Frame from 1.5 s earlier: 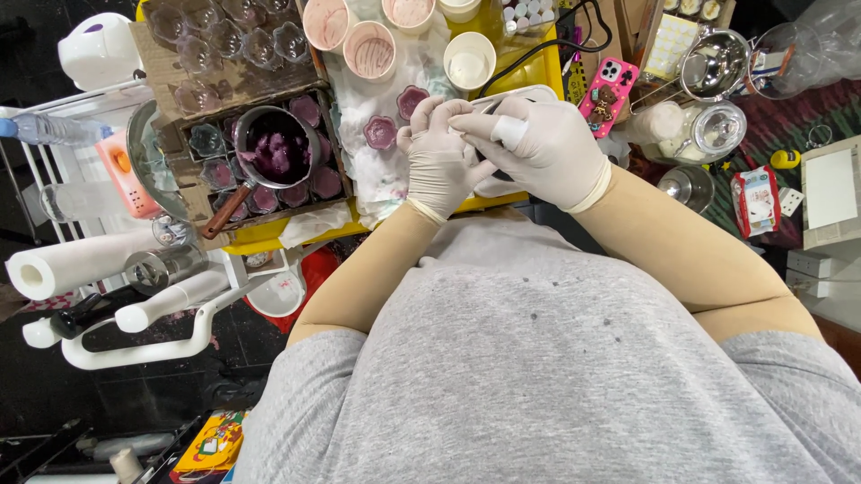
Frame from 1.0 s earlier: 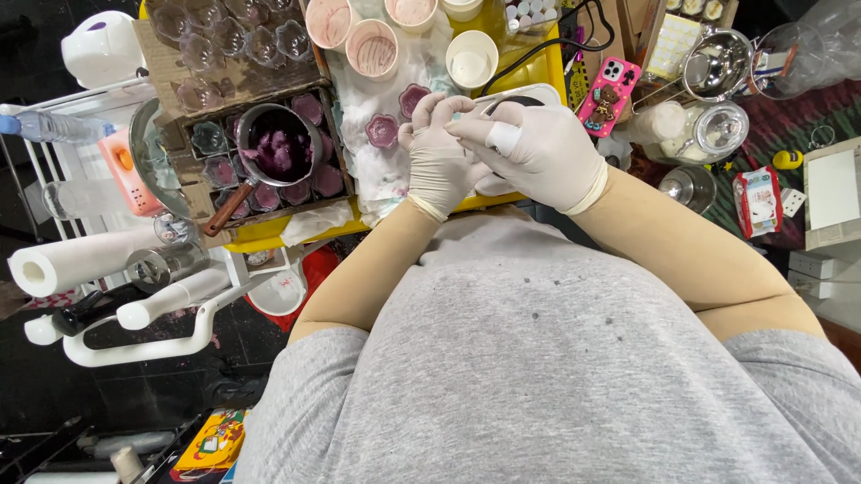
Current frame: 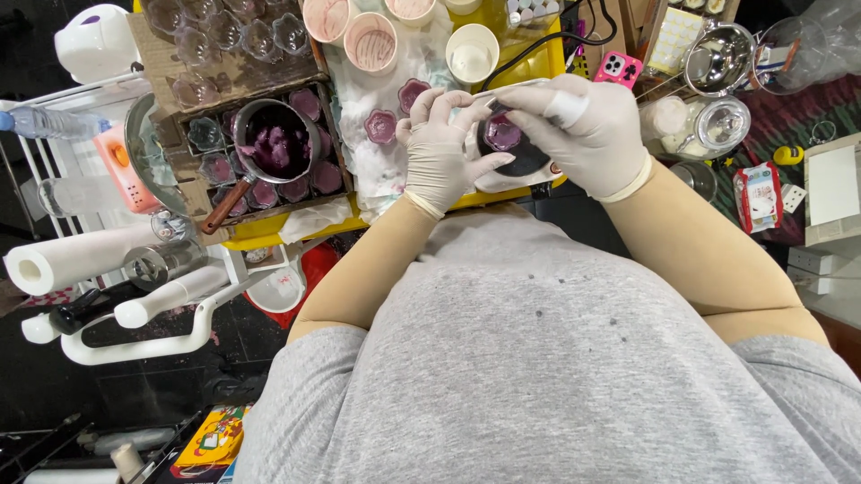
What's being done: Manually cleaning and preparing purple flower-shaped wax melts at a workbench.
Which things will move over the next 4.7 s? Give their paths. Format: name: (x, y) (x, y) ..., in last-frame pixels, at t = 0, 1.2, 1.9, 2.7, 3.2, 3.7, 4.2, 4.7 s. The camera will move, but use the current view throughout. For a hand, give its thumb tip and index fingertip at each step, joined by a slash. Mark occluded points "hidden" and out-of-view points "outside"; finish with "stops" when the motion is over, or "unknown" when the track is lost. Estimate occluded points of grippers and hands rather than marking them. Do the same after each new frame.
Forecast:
clear flower-shaped mold cup: (502, 132) (502, 130) (494, 140) (505, 140) (513, 140) (511, 141) (516, 140) (522, 139)
thin metal spatula: (500, 91) (504, 89) (495, 96) (493, 100) (520, 96) (517, 95) (503, 99) hidden
left hand: (510, 164)/(485, 114) (506, 163)/(486, 115) (510, 165)/(486, 126) (503, 171)/(489, 113) (492, 137)/(502, 126) (495, 136)/(501, 125) (493, 139)/(493, 122) (495, 141)/(503, 126)
right hand: (513, 117)/(506, 103) (522, 122)/(523, 92) (490, 130)/(486, 113) (480, 143)/(475, 129) (521, 126)/(520, 107) (508, 126)/(503, 111) (488, 130)/(485, 116) (533, 125)/(530, 113)

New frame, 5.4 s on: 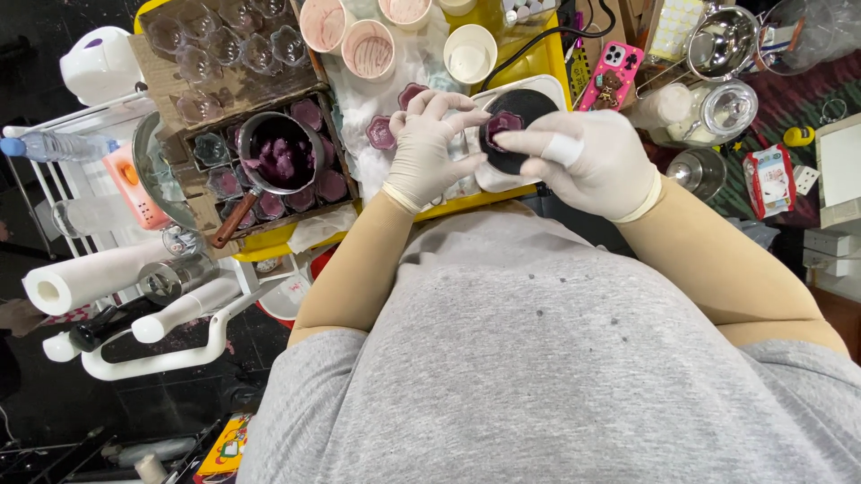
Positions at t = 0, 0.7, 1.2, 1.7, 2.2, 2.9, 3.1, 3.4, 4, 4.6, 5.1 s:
clear flower-shaped mold cup: (504, 128) (501, 127) (494, 128) (490, 130) (489, 130) (444, 144) (419, 150) (401, 149) stops
thin metal spatula: hidden (525, 136) (522, 130) (524, 129) (526, 128) (468, 143) (435, 153) (409, 143) hidden hidden hidden
left hand: (481, 164)/(486, 125) (491, 159)/(485, 118) (503, 162)/(477, 115) (502, 153)/(477, 121) (500, 155)/(479, 119) (460, 168)/(430, 134) (439, 169)/(405, 143) (424, 162)/(388, 144) (431, 156)/(387, 144) (434, 157)/(393, 145) (432, 156)/(395, 142)
right hand: (520, 166)/(504, 138) (531, 169)/(531, 131) (534, 163)/(535, 127) (544, 155)/(542, 124) (550, 151)/(548, 120) (492, 165)/(488, 136) (453, 167)/(446, 142) (429, 156)/(419, 135) (417, 155)/(408, 142) (413, 153)/(400, 139) (396, 151)/(386, 142)

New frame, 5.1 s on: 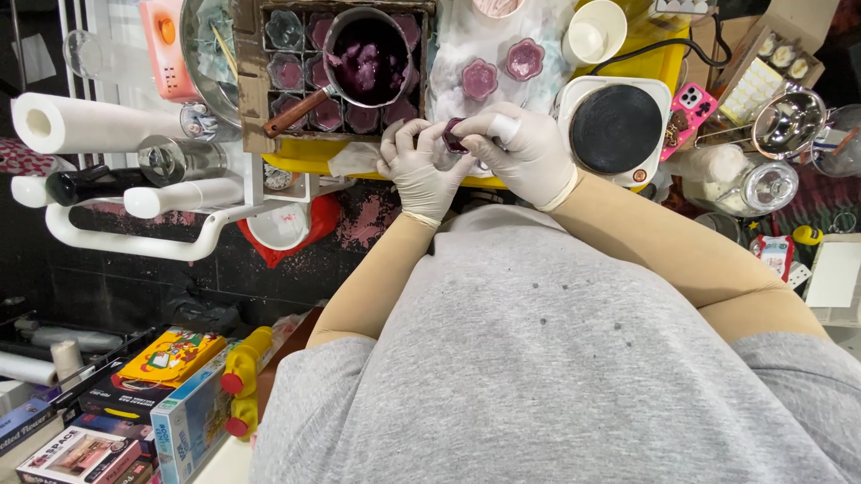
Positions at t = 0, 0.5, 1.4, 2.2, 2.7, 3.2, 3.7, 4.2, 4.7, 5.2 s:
clear flower-shaped mold cup: (455, 134) (453, 132) (454, 137) (456, 141) (396, 137) (267, 53) outside outside hidden hidden
thin metal spatula: hidden hidden (461, 121) (500, 128) (455, 120) (293, 25) outside outside (334, 1) (348, 8)
left hand: (477, 155)/(449, 126) (468, 156)/(445, 130) (478, 156)/(443, 126) (479, 155)/(443, 128) (419, 148)/(384, 122) (293, 75)/(241, 28) (255, 38)/outside (249, 32)/outside (250, 32)/outside outside
right hand: (466, 143)/(460, 131) (445, 153)/(442, 142) (459, 129)/(455, 120) (520, 134)/(514, 122) (516, 128)/(492, 117) (347, 37)/(343, 24) outside outside (397, 9)/outside (414, 22)/(392, 6)

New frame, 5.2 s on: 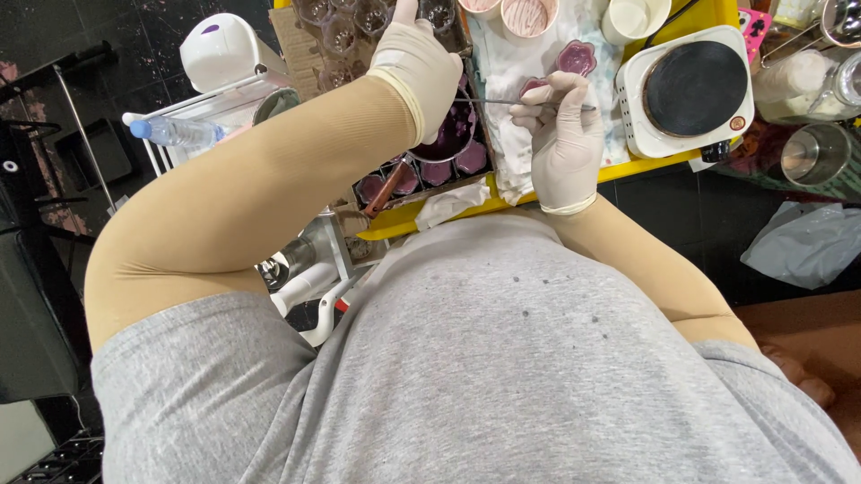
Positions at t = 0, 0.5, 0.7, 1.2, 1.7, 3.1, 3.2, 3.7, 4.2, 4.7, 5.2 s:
clear flower-shaped mold cup: hidden hidden hidden hidden hidden (392, 111) (390, 111) (391, 115) (402, 125) (415, 135) (417, 141)
thin metal spatula: (511, 102) (513, 104) (512, 107) (495, 114) (512, 86) (535, 106) (533, 109) (537, 121) (560, 97) (432, 165) (436, 187)
left hand: (410, 129)/(423, 75) (411, 127)/(431, 74) (403, 127)/(432, 81) (421, 95)/(437, 78) (425, 97)/(440, 84) (407, 137)/(381, 97) (405, 137)/(380, 100) (408, 137)/(380, 103) (415, 144)/(389, 111) (430, 150)/(401, 118) (434, 155)/(404, 124)
right hand: (582, 89)/(551, 83) (579, 99)/(549, 89) (561, 103)/(530, 96) (534, 116)/(509, 108) (567, 58)/(537, 53) (595, 75)/(564, 70) (590, 72)/(563, 65) (573, 87)/(560, 70) (618, 84)/(600, 54) (445, 217)/(435, 193) (456, 244)/(444, 223)

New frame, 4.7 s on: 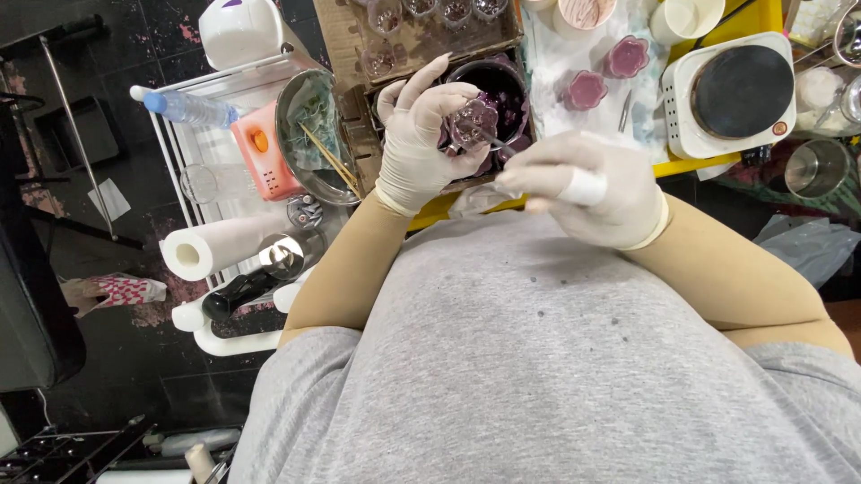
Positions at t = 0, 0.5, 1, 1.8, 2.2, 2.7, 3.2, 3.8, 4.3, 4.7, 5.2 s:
thin metal spatula: (509, 151) (504, 174) (506, 166) (527, 137) (533, 121) (548, 107) (541, 118) (524, 136) (528, 123) (532, 105) (531, 104)
left hand: (482, 142)/(463, 107) (485, 147)/(465, 112) (474, 148)/(455, 118) (480, 143)/(459, 114) (479, 144)/(462, 106) (479, 151)/(464, 104) (480, 143)/(472, 97) (481, 141)/(472, 95) (477, 142)/(471, 96) (454, 136)/(460, 83) (447, 113)/(465, 77)
right hand: (516, 204)/(509, 179) (521, 233)/(512, 211) (525, 223)/(517, 207) (567, 160)/(561, 152) (559, 156)/(552, 148) (624, 121)/(591, 121) (590, 127)/(568, 120) (548, 173)/(543, 168) (579, 137)/(563, 140) (589, 115)/(567, 115) (593, 100)/(572, 103)

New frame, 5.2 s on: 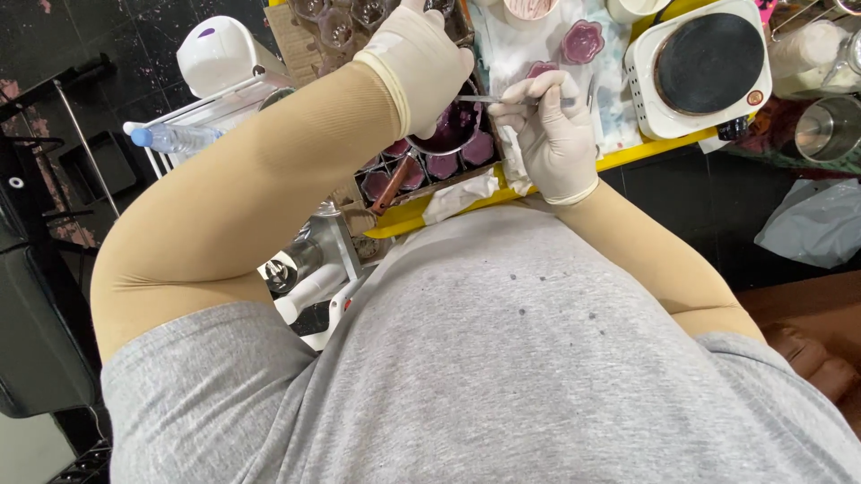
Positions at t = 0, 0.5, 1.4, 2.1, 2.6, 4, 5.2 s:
clear flower-shaped mold cup: hidden hidden hidden hidden (337, 41) (354, 48) hidden
thin metal spatula: (495, 100) (505, 105) (527, 82) (520, 84) (523, 84) (516, 98) (492, 112)
left hand: (416, 116)/(430, 78) (408, 119)/(432, 73) (431, 105)/(440, 91) (409, 97)/(426, 63) (369, 55)/(334, 24) (268, 64)/(333, 52) (459, 208)/(450, 197)
right hand: (557, 88)/(537, 93) (567, 96)/(549, 99) (583, 48)/(556, 55) (580, 51)/(552, 60) (602, 58)/(571, 75) (592, 68)/(562, 84) (534, 87)/(504, 95)

